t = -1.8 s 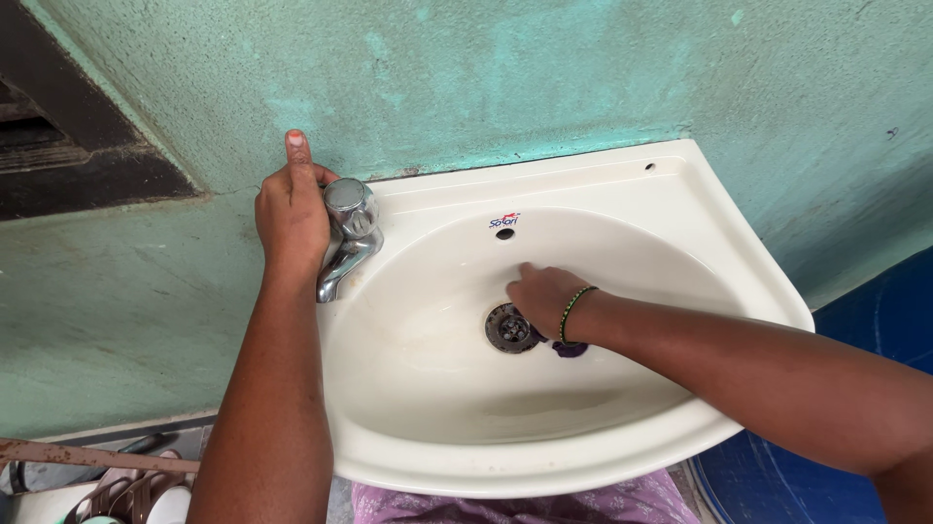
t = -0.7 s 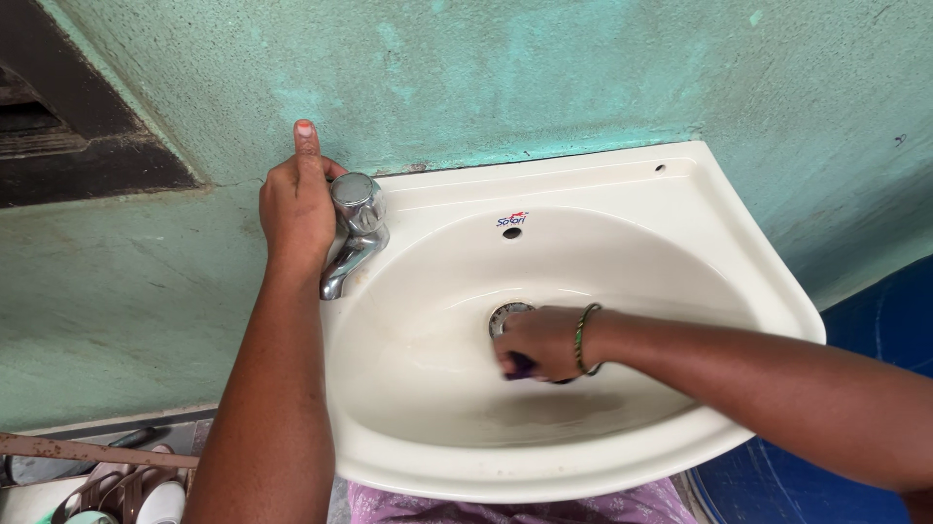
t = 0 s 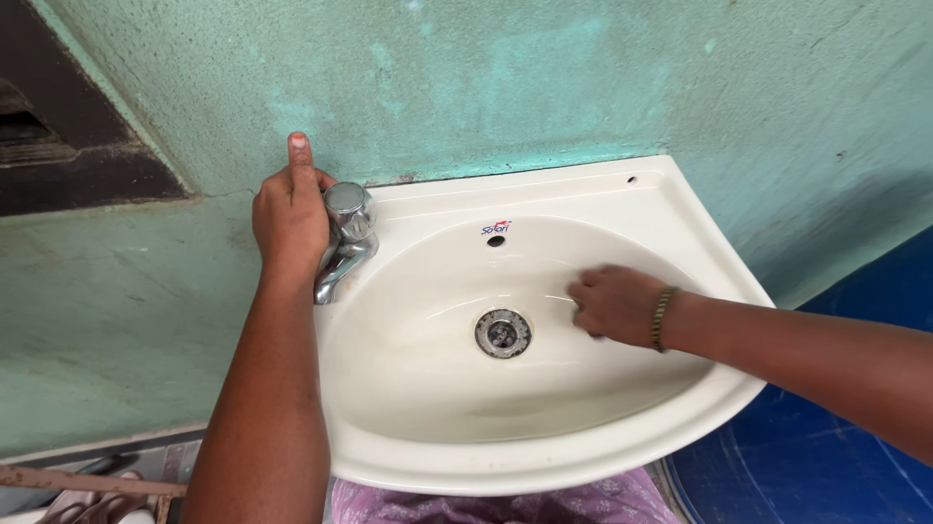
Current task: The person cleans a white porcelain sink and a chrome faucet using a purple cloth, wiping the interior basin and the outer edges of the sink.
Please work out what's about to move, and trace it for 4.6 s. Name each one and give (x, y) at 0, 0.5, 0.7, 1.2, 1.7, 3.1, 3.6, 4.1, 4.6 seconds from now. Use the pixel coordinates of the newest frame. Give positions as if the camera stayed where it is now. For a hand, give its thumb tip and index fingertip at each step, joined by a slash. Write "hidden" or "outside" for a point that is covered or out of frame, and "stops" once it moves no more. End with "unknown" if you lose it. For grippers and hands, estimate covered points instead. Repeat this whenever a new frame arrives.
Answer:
purple cloth: (544, 302) (569, 253) (575, 241) (592, 209) (638, 269) (522, 242) (449, 306) (586, 382) (522, 411)
right hand: (596, 332)/(603, 336) (556, 305)/(564, 297) (646, 310)/(653, 306) (563, 260)/(560, 250) (660, 294)/(646, 279) (535, 261)/(521, 250) (475, 315)/(454, 314) (596, 387)/(575, 386) (517, 450)/(488, 419)

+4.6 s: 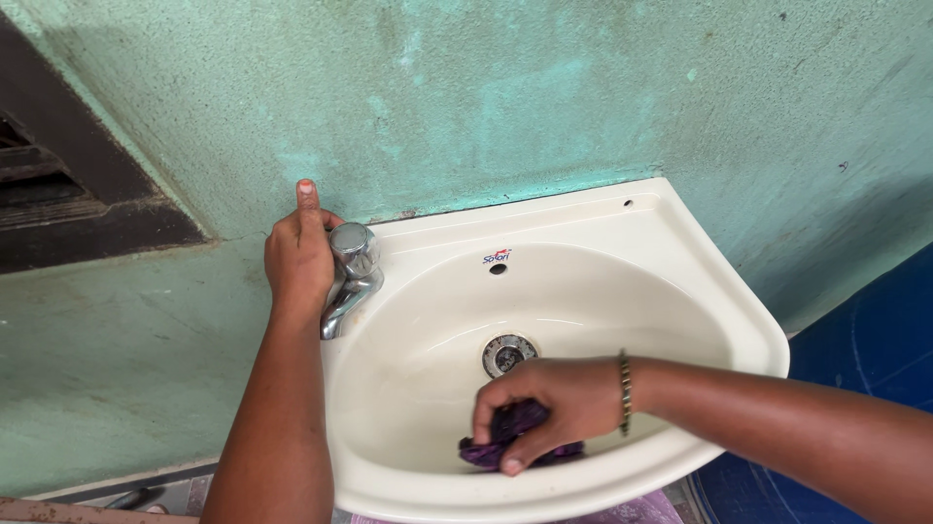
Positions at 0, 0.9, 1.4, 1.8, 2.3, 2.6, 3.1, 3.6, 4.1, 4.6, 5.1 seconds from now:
purple cloth: (513, 438) (527, 259) (417, 272) (462, 262) (615, 228) (661, 290) (616, 238) (701, 326) (634, 211) (618, 218) (535, 249)
right hand: (507, 479)/(480, 447) (585, 251)/(542, 239) (423, 270)/(404, 256) (484, 255)/(461, 248) (650, 219)/(630, 207) (689, 278)/(673, 265) (652, 223)/(631, 214) (736, 309)/(712, 294) (618, 257)/(621, 209) (636, 252)/(622, 217) (547, 260)/(531, 234)

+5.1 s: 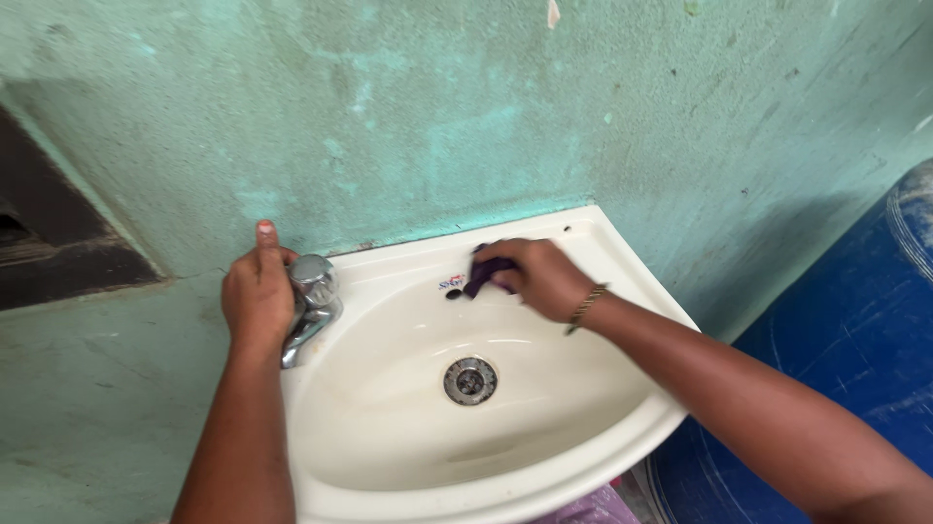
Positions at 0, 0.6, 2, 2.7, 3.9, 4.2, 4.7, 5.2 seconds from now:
purple cloth: (488, 272) (528, 237) (340, 258) (566, 215) (651, 333) (600, 274) (566, 238) (429, 267)
left hand: (264, 223)/(294, 265) (269, 220)/(306, 269) (218, 230)/(268, 265) (216, 225)/(263, 263) (223, 224)/(265, 264) (221, 225)/(265, 264) (230, 223)/(274, 262) (243, 221)/(289, 268)
right hand: (500, 281)/(484, 259) (520, 271)/(542, 225) (364, 270)/(337, 250) (594, 219)/(575, 203) (685, 338)/(654, 309) (613, 270)/(610, 253) (570, 257)/(563, 236) (435, 289)/(421, 270)

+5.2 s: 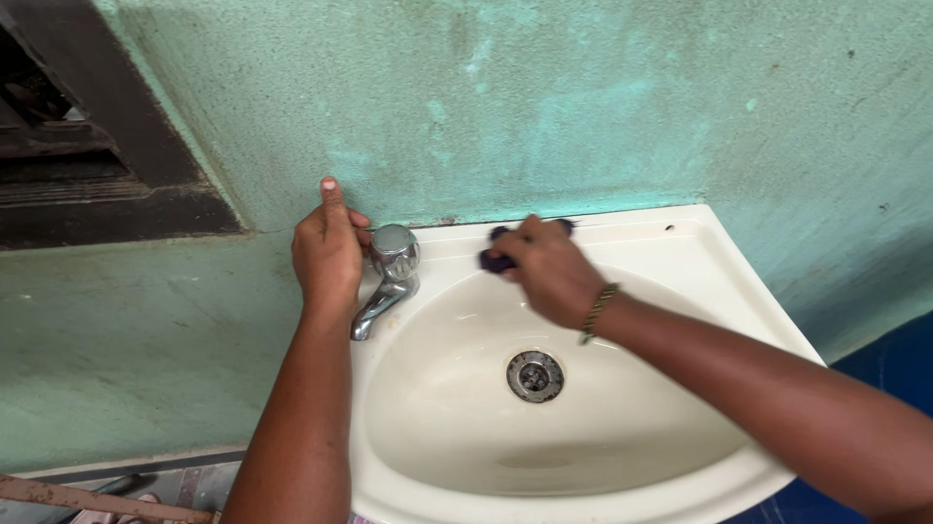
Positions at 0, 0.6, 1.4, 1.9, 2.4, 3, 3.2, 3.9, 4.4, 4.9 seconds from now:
purple cloth: (507, 249) (441, 292) (425, 248) (374, 271) (380, 289) (392, 379) (399, 365) (377, 311) (415, 332) (507, 327)
left hand: (329, 180)/(366, 233) (340, 181)/(362, 222) (424, 243)/(417, 176) (381, 283)/(372, 225) (361, 319)/(378, 283) (383, 414)/(388, 359) (390, 400)/(382, 341) (412, 364)/(408, 321) (445, 374)/(442, 359) (488, 315)/(501, 308)
right hand: (511, 274)/(498, 251) (457, 302)/(443, 285) (465, 235)/(479, 204) (481, 227)/(487, 217) (487, 224)/(490, 217) (484, 232)/(487, 226) (486, 232)/(488, 228) (490, 233)/(489, 228) (488, 237)/(490, 231) (502, 236)/(506, 235)

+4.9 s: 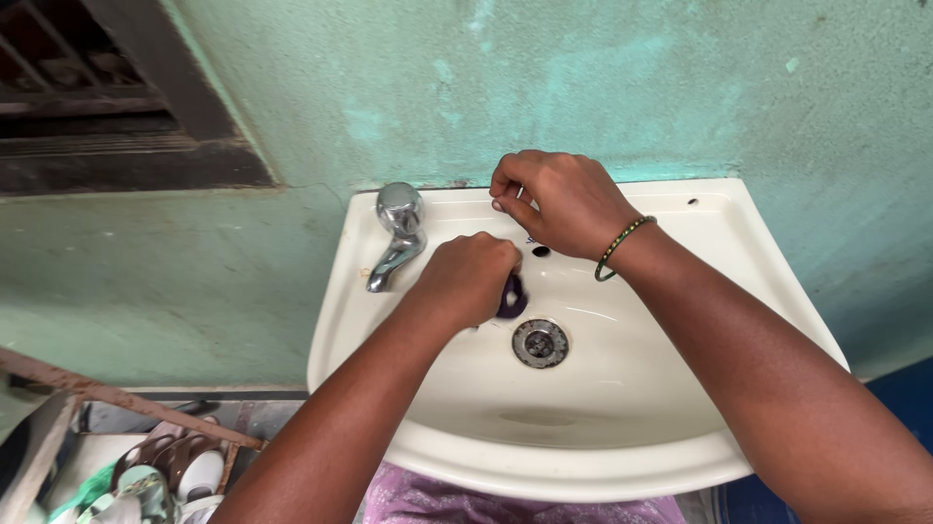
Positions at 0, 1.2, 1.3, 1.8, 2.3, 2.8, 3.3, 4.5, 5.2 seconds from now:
purple cloth: (510, 295) (488, 295) (537, 288) (494, 239) (689, 273) (542, 238) (481, 233) (679, 413) (561, 425)
left hand: (491, 281)/(506, 276) (435, 201)/(445, 176) (426, 196)/(432, 168) (420, 196)/(416, 171) (419, 191)/(414, 174) (420, 193)/(418, 171) (417, 197)/(414, 177) (434, 185)/(429, 168) (435, 184)/(431, 164)
right hand: (505, 201)/(509, 202) (501, 316)/(491, 307) (553, 301)/(546, 295) (519, 262)/(490, 256) (712, 293)/(691, 271) (566, 246)/(536, 214) (520, 242)/(476, 224) (736, 477)/(667, 419) (615, 461)/(574, 451)

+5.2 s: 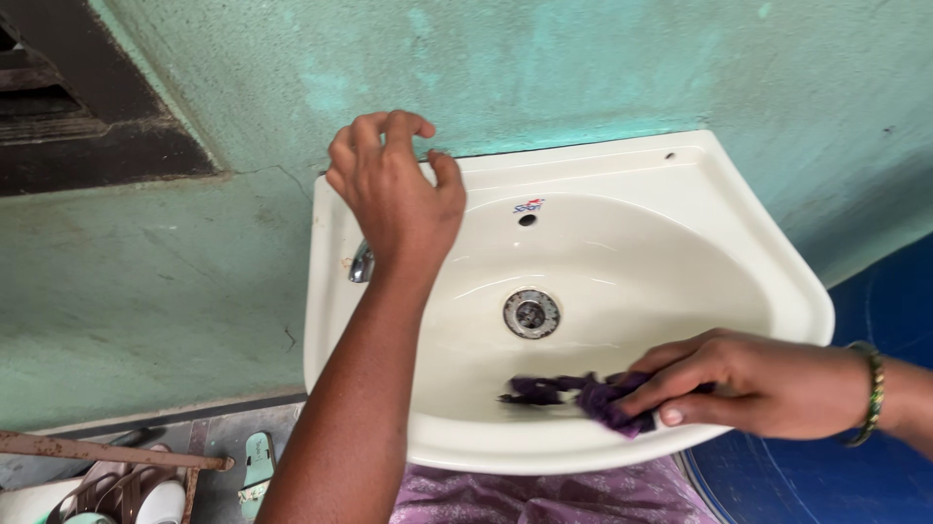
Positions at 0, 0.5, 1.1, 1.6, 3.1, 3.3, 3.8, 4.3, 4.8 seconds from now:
purple cloth: (598, 399) (440, 323) (633, 343) (502, 311) (488, 459) (565, 458) (769, 359) (705, 230) (747, 305)
left hand: (429, 159)/(423, 136) (432, 160)/(428, 138) (419, 168)/(413, 145) (421, 166)/(418, 147) (395, 160)/(386, 147) (389, 167)/(380, 154) (444, 183)/(436, 172) (441, 180)/(430, 162) (414, 180)/(399, 166)
right hand: (662, 425)/(614, 423) (461, 385)/(430, 350) (664, 368)/(661, 372) (540, 306)/(501, 279) (502, 494)/(478, 404) (581, 494)/(550, 406) (792, 387)/(739, 345) (713, 230)/(682, 192) (758, 332)/(745, 255)

